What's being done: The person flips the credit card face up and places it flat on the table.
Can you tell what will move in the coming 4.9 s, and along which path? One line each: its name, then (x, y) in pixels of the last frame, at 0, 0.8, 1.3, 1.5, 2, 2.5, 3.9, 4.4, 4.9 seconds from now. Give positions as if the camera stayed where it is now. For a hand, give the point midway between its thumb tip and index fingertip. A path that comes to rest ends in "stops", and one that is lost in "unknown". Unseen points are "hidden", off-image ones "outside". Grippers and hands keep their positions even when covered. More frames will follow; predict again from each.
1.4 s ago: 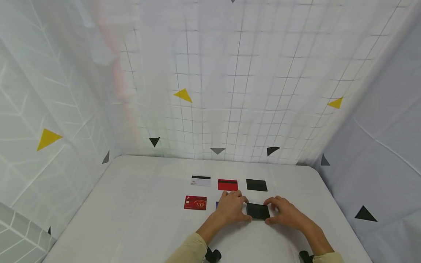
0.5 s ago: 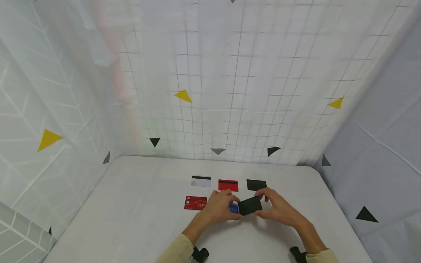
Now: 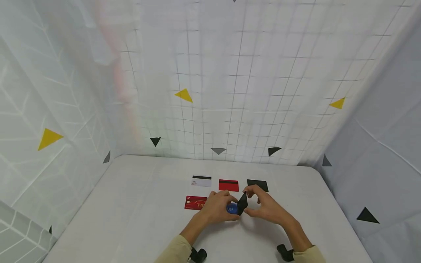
black credit card: (243, 204) (241, 202) (241, 200) (243, 201) (245, 204) (245, 205) (257, 212) stops
left hand: (243, 211) (242, 209) (240, 206) (240, 205) (241, 204) (242, 206) (252, 213) stops
right hand: (248, 201) (246, 200) (244, 199) (243, 200) (245, 206) (246, 208) (267, 215) stops

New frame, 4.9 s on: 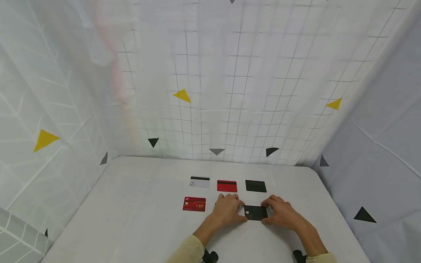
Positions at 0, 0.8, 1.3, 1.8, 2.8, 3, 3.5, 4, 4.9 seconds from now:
left hand: (250, 213) (222, 185) (223, 187) (223, 187) (224, 187) (225, 187) (225, 186) (226, 186) (222, 185)
right hand: (265, 215) (240, 187) (240, 188) stops

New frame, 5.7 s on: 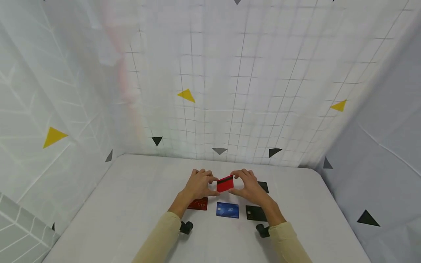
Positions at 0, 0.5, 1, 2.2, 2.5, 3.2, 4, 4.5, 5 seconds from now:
right hand: (234, 183) (229, 181) (228, 182) (229, 186) (229, 187) (235, 188) (238, 189) stops

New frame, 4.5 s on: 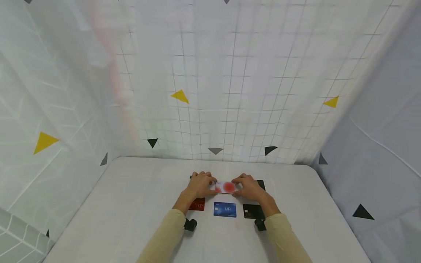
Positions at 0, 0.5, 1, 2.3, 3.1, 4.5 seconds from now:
left hand: (222, 188) (222, 188) (221, 188) (220, 187) (195, 182) (195, 182)
right hand: (236, 189) (237, 189) (236, 189) (231, 184) (216, 184) (211, 183)

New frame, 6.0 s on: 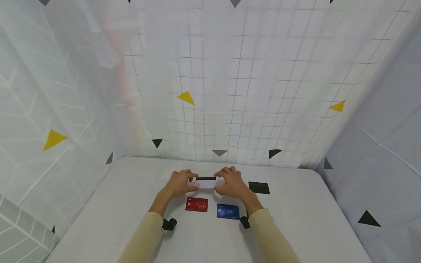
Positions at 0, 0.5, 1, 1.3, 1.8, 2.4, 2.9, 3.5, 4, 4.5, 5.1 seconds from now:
pale floral credit card with black stripe: (206, 183) (214, 184) (217, 184) (218, 183) (219, 183) (222, 183) (222, 186) (219, 187) (214, 187) (215, 187) (211, 189)
left hand: (203, 183) (215, 189) (222, 192) (223, 192) (224, 192) (222, 187) (221, 186) (221, 189) (215, 187) (211, 187) (207, 189)
right hand: (219, 183) (222, 180) (221, 181) (222, 182) (222, 181) (222, 183) (222, 188) (222, 190) (225, 191) (226, 192) (222, 192)

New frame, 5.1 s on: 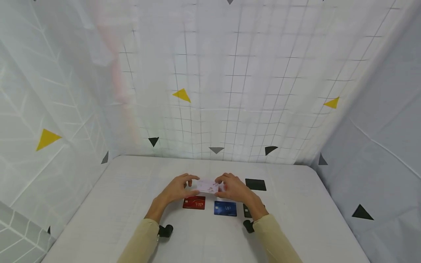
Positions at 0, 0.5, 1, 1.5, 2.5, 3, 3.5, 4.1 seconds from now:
left hand: (204, 186) (198, 186) (197, 188) (197, 187) (244, 185) (250, 184) stops
right hand: (219, 189) (212, 188) (212, 189) (213, 188) (263, 184) (268, 186) stops

